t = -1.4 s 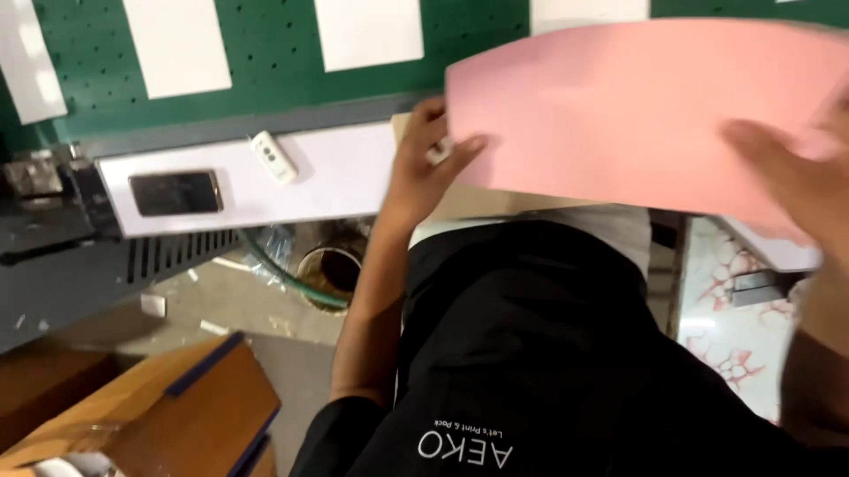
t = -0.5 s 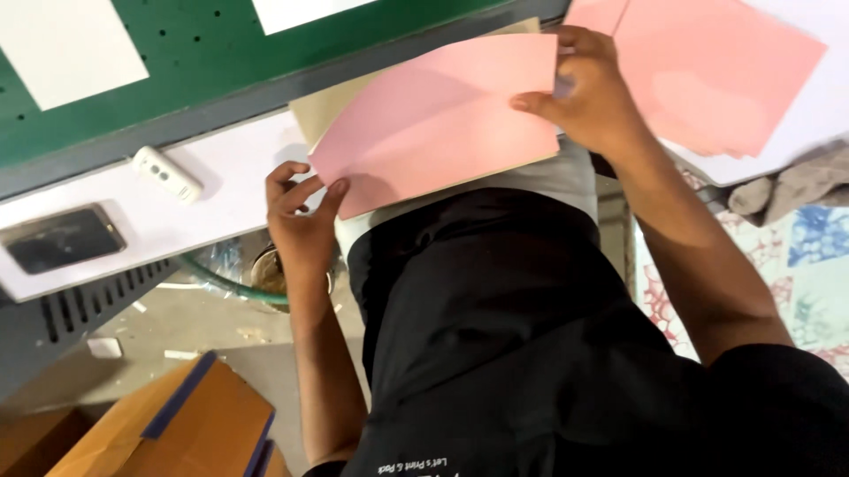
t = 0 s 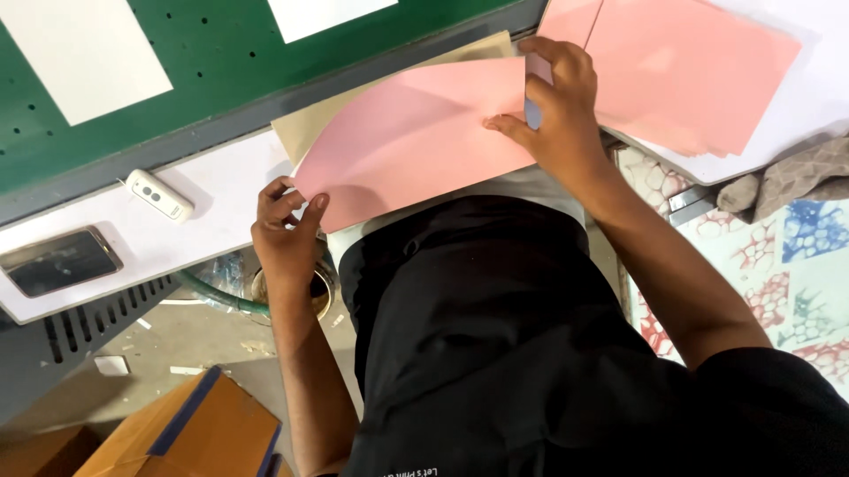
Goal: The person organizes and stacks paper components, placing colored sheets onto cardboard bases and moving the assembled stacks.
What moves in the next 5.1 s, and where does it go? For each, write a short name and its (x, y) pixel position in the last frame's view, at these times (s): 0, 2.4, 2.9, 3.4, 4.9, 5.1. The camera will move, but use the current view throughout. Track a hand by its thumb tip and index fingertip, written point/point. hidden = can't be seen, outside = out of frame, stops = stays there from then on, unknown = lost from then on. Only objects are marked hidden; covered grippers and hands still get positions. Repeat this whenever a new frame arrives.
pink paper sheet: (418, 139) (646, 37) stops
pink paper sheet: hidden hidden hidden hidden (726, 278) (754, 285)
pink paper sheet: hidden outside outside (436, 12) (400, 57) (422, 42)
left hand: (328, 199)/(316, 188) (380, 137)/(360, 102) outside outside (486, 38)/outside (519, 32)/outside

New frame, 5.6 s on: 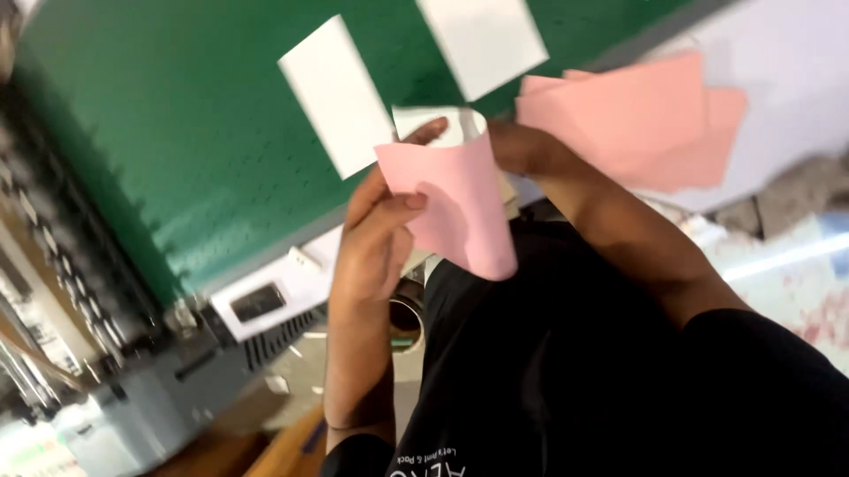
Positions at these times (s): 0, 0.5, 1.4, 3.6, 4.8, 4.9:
pink paper sheet: (451, 199) (409, 151) (422, 167) (590, 131) stops
left hand: (411, 206)/(426, 147) (321, 194)/(303, 183) (364, 197)/(323, 180) (378, 249)/(359, 243) (383, 231)/(365, 227) (384, 232)/(356, 225)
right hand: (453, 146)/(438, 135) (461, 103)/(471, 100) (474, 123)/(488, 107) outside (511, 173)/(520, 154) (509, 170)/(520, 154)

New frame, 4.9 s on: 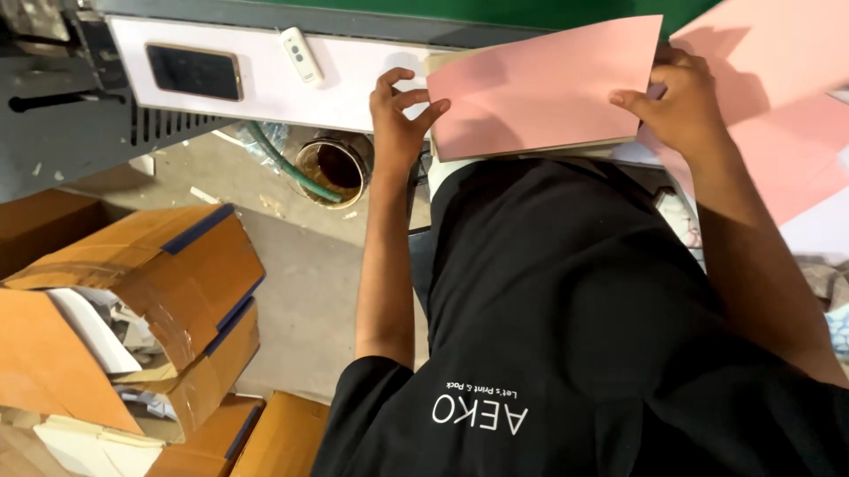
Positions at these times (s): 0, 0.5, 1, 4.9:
pink paper sheet: (541, 90) (528, 97) (514, 83) outside
left hand: (448, 105)/(419, 81) (445, 110)/(432, 100) (438, 109)/(410, 94) unknown
right hand: (613, 100)/(631, 89) (607, 95)/(626, 73) (579, 97)/(662, 18) outside

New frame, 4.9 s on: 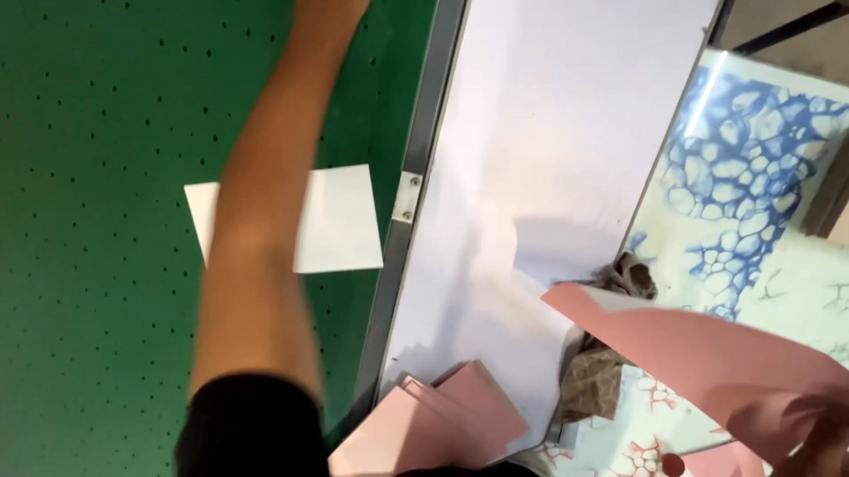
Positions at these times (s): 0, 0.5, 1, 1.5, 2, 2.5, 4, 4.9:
pink paper sheet: (716, 364) (632, 371) outside outside outside outside outside outside
pink paper sheet: hidden (176, 325) (103, 311) (38, 459) stops
right hand: (801, 376)/(802, 369) (720, 369)/(725, 359) unknown

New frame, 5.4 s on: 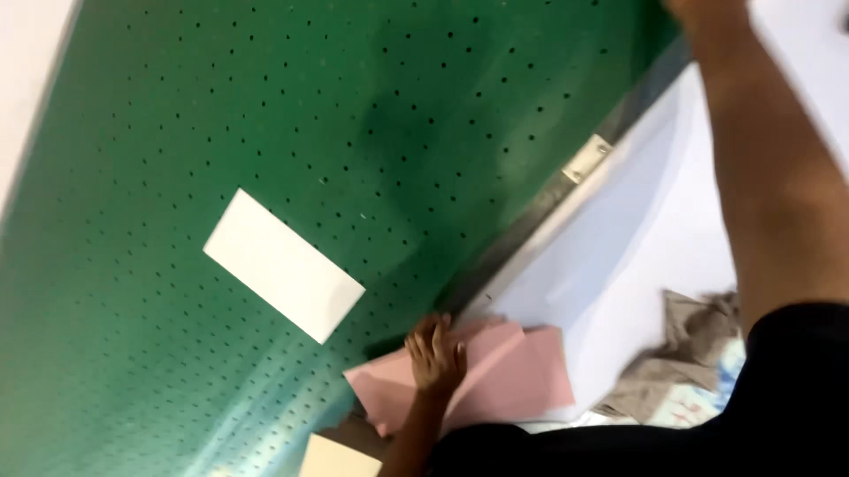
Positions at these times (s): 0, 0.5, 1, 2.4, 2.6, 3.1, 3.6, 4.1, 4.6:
pink paper sheet: (451, 371) (410, 413) (410, 413) (410, 413) (410, 413) (410, 413) (410, 413) (410, 413) hidden
pink paper sheet: hidden hidden (351, 411) (325, 365) (329, 365) (323, 376) (318, 374) (317, 404) (441, 454)
left hand: (463, 331)/(445, 307) (491, 341)/(457, 309) (335, 277)/(404, 241) (325, 365)/(316, 366) (326, 368)/(316, 370) (322, 374)/(313, 377) (328, 371)/(288, 365) (335, 365)/(279, 372) (355, 336)/(315, 335)

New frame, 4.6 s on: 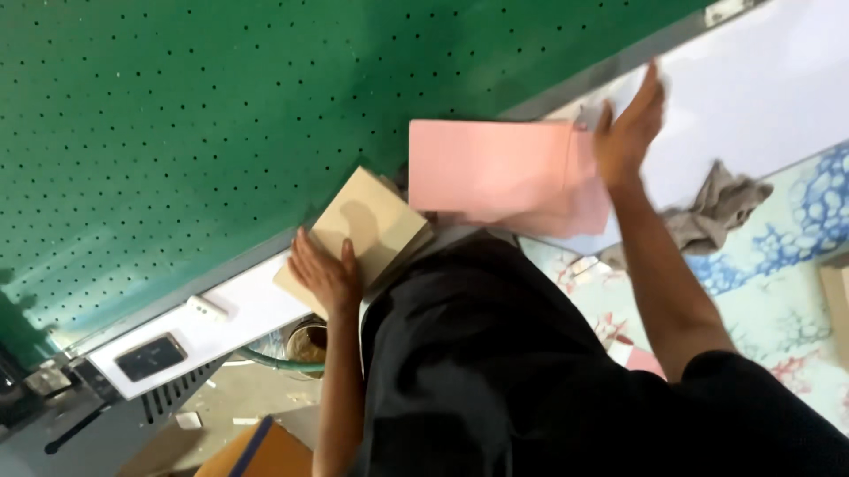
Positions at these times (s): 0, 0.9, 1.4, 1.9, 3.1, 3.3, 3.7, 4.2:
pink paper sheet: hidden (453, 130) (346, 272) (332, 283) (322, 297) (314, 306) (328, 302) (434, 245)
left hand: (345, 240)/(301, 229) (369, 131)/(352, 107) (270, 319)/(274, 321) (268, 342)/(253, 339) (276, 343)/(254, 343) (275, 346)/(212, 354) (300, 339)/(263, 325) (321, 373)/(271, 367)
right hand: (609, 96)/(657, 55) (511, 140)/(516, 126) (394, 260)/(409, 251) (382, 266)/(399, 259) (368, 272)/(371, 254) (370, 276)/(373, 256) (343, 285)/(369, 252) (515, 240)/(560, 227)

